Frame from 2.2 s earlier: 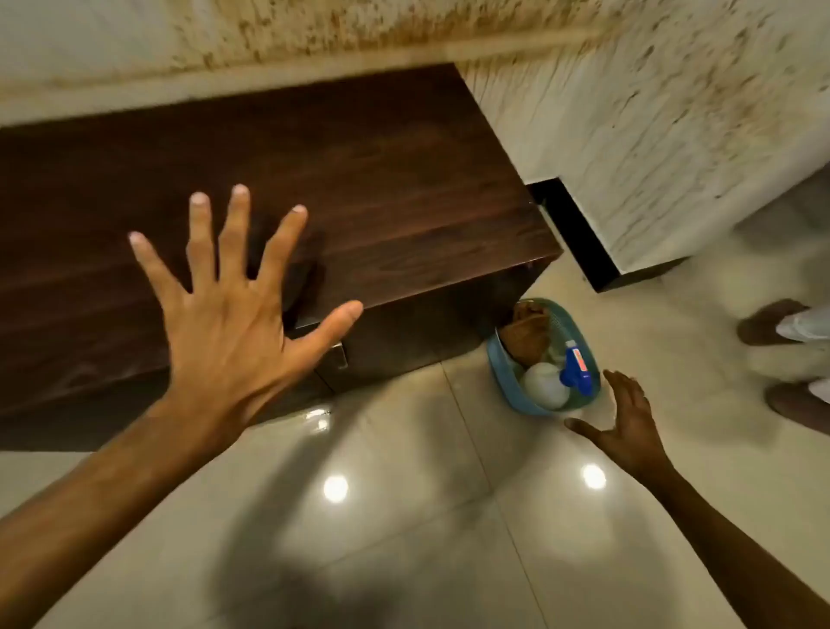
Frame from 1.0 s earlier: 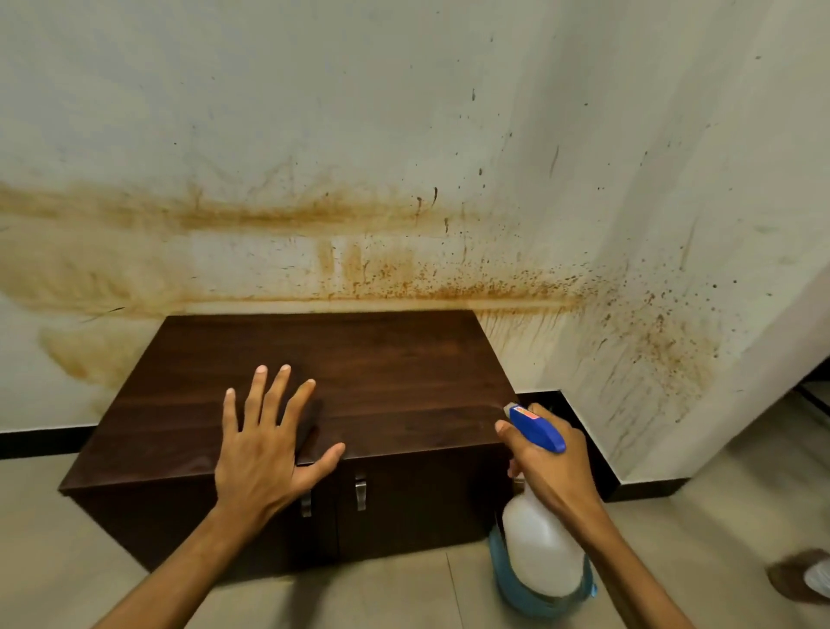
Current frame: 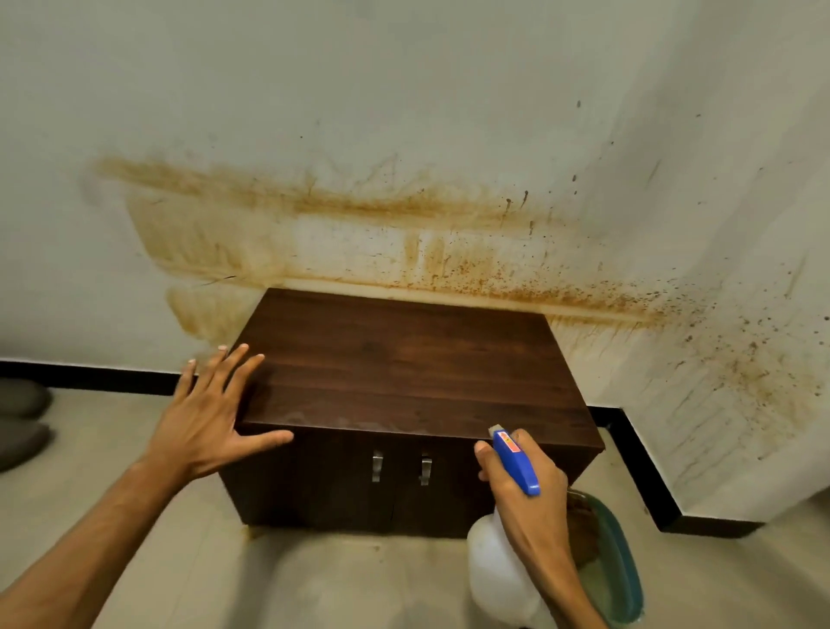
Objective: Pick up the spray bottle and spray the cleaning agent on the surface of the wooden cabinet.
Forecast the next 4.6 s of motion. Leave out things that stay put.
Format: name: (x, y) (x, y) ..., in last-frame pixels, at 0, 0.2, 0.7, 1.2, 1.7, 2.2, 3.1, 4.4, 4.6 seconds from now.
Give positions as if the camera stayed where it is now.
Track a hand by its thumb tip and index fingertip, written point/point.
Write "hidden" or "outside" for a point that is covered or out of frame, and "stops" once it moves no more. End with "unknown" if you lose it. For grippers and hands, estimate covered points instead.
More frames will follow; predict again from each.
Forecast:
white spray bottle with blue trigger: (506, 534) (438, 533) (320, 530) (314, 520) (305, 488) (391, 479) outside (500, 612) (460, 615)
left hand: (289, 433)/(258, 358) (255, 436)/(214, 354) (246, 448)/(197, 353) (246, 455)/(195, 351) (272, 427)/(212, 333) (353, 408)/(309, 326) (487, 435)/(459, 357) (340, 414)/(334, 346) (309, 394)/(301, 336)
right hand: (485, 445)/(490, 461) (415, 446)/(421, 466) (288, 441)/(300, 463) (277, 448)/(292, 468) (287, 406)/(294, 428) (379, 406)/(388, 423) (533, 580)/(547, 595) (474, 554)/(487, 572) (439, 566)/(457, 572)

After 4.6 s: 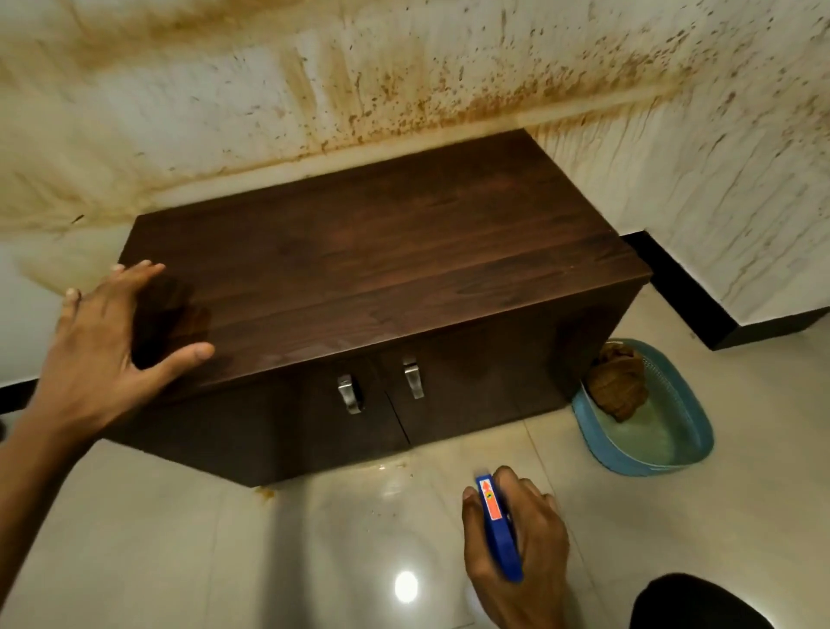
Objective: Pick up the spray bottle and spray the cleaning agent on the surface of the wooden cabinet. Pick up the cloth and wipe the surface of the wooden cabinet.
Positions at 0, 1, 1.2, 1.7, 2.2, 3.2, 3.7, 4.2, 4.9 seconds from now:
white spray bottle with blue trigger: (501, 545) (233, 558) (261, 564) (381, 556) (591, 516) (643, 406) stops
brown cloth: (617, 380) (617, 380) (617, 380) (617, 380) (617, 380) (617, 380) (612, 366) (610, 368) (650, 87)
left hand: (205, 338)/(167, 260) (198, 335)/(153, 278) (195, 334)/(154, 279) (202, 337)/(166, 282) (483, 339)/(445, 264) (515, 294)/(456, 223) (516, 302)/(456, 231) (519, 307)/(459, 232) (473, 278)/(413, 222)
right hand: (458, 495)/(485, 491) (206, 557)/(239, 498) (230, 559)/(263, 513) (349, 524)/(366, 509) (547, 454)/(569, 449) (687, 430)/(728, 388) (606, 370)/(647, 365) (615, 374)/(616, 359) (696, 130)/(694, 60)

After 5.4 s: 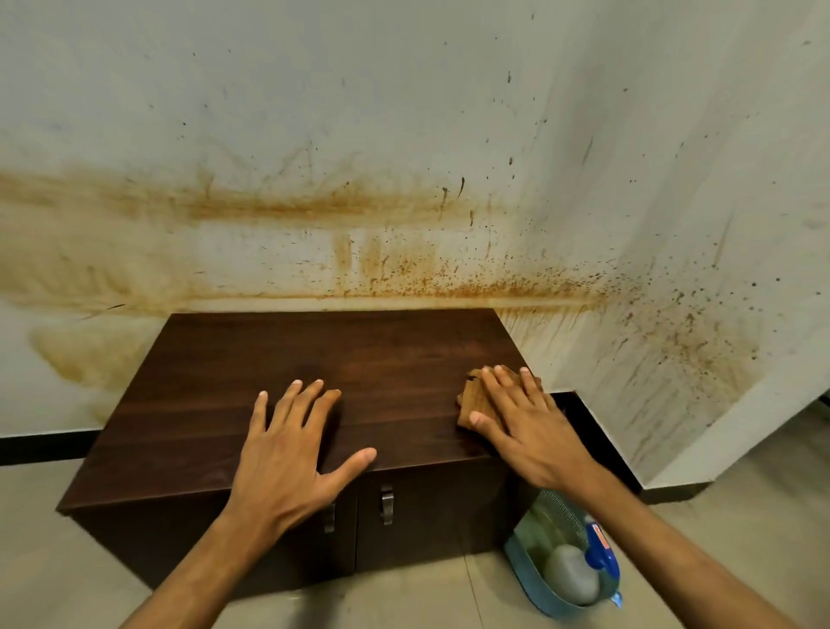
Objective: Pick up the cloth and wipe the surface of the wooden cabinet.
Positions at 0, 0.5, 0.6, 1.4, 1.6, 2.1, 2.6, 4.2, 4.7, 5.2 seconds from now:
brown cloth: (482, 398) (484, 333) (484, 316) (462, 391) (507, 394) (484, 393) (474, 383) (498, 354) (465, 369) (423, 388)
left hand: (370, 449)/(336, 393) (368, 451)/(326, 387) (368, 451)/(325, 387) (366, 447)/(325, 387) (365, 446)/(325, 387) (365, 446)/(325, 386) (365, 447)/(325, 388) (279, 460)/(243, 383) unknown
right hand: (477, 412)/(487, 367) (461, 337)/(500, 322) (457, 322)/(494, 310) (486, 378)/(484, 375) (572, 422)/(570, 420) (520, 370)/(540, 369) (451, 410)/(462, 408) (482, 365)/(499, 340) unknown

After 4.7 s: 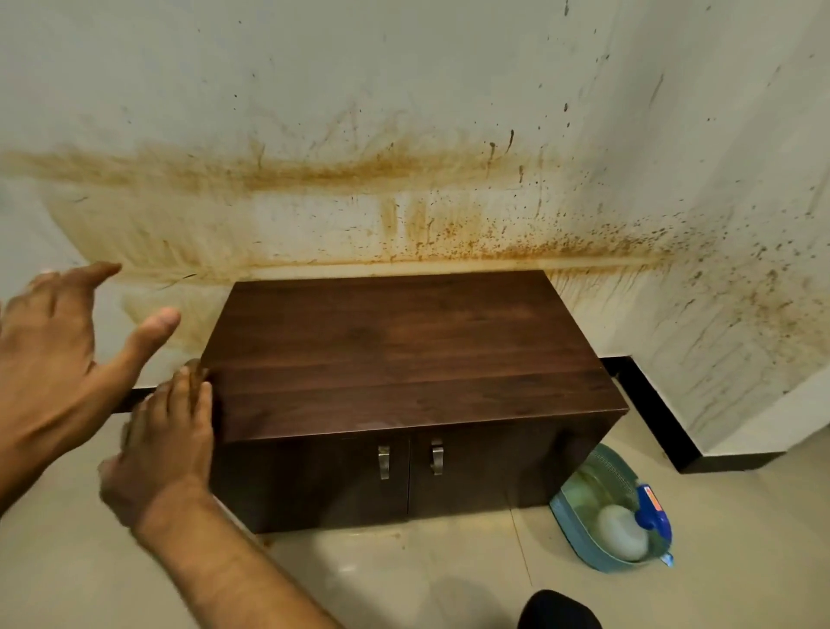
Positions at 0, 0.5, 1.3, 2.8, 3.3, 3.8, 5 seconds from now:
brown cloth: (513, 331) (471, 350) (193, 358) (565, 334) (218, 316) (512, 276) (534, 281)

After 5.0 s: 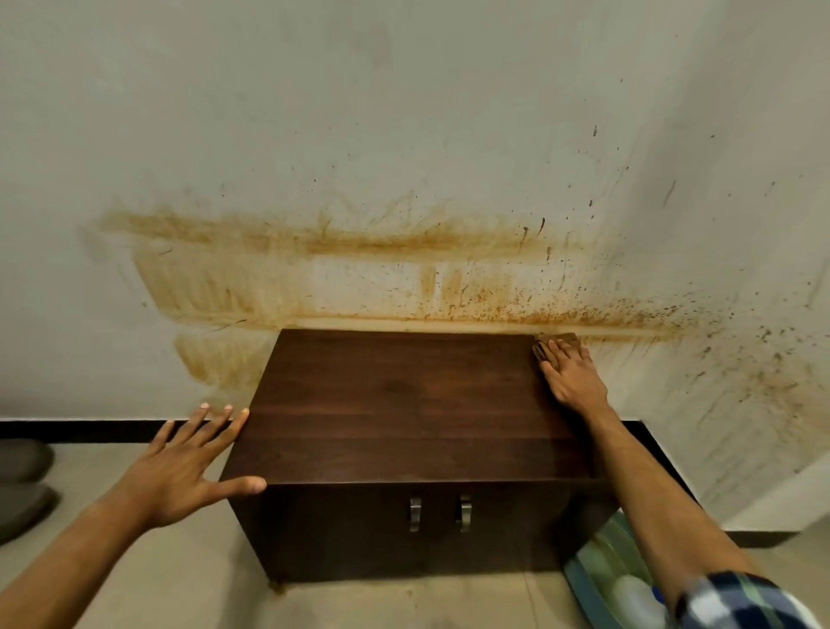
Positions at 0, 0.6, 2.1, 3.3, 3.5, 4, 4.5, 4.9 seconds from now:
brown cloth: (555, 346) (546, 346) (482, 341) (347, 434) (325, 340) (302, 355) (237, 436) (380, 455)
left hand: (256, 482)/(239, 407) (255, 481)/(240, 405) (260, 479)/(243, 404) (263, 480)/(243, 403) (260, 481)/(238, 405) (256, 494)/(225, 400) (163, 561)/(139, 433) (234, 416)/(225, 353)
right hand: (546, 356)/(555, 348) (532, 364)/(537, 347) (463, 355)/(480, 334) (330, 458)/(340, 411) (315, 358)/(330, 333) (289, 372)/(304, 344) (224, 472)/(227, 427) (393, 507)/(376, 448)

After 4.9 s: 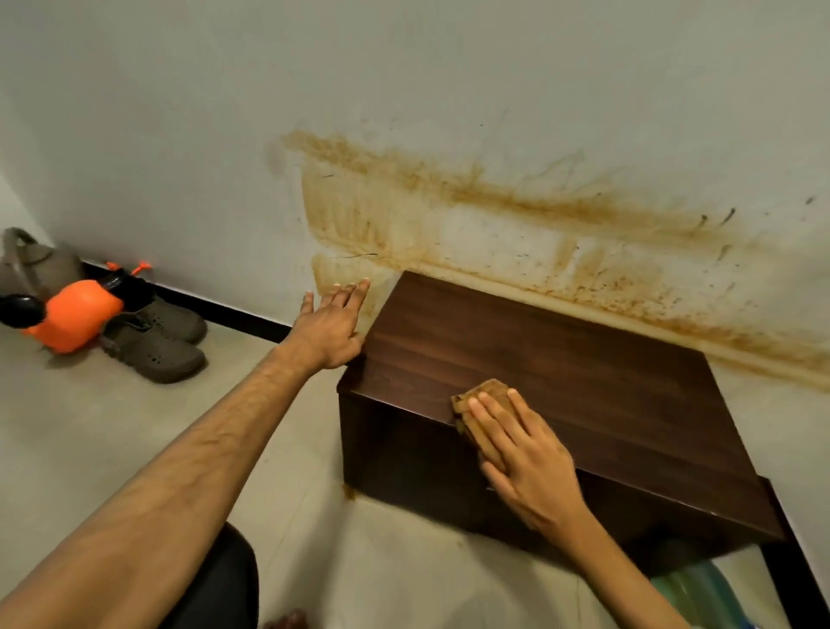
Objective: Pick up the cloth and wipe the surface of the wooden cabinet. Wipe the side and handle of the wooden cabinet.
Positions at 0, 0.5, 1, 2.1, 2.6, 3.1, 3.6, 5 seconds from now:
brown cloth: (481, 409) (719, 490) (645, 561) (677, 507) (614, 541) (568, 566) (554, 560) (511, 493)
left hand: (358, 334)/(362, 277) (454, 360)/(450, 315) (640, 485)/(655, 426) (636, 455)/(644, 414) (581, 465)/(607, 440) (643, 474)/(660, 437) (644, 476)/(649, 438) (501, 414)/(504, 372)
right hand: (482, 459)/(479, 402) (695, 517)/(728, 482) (640, 543)/(649, 561) (629, 505)/(690, 518) unknown

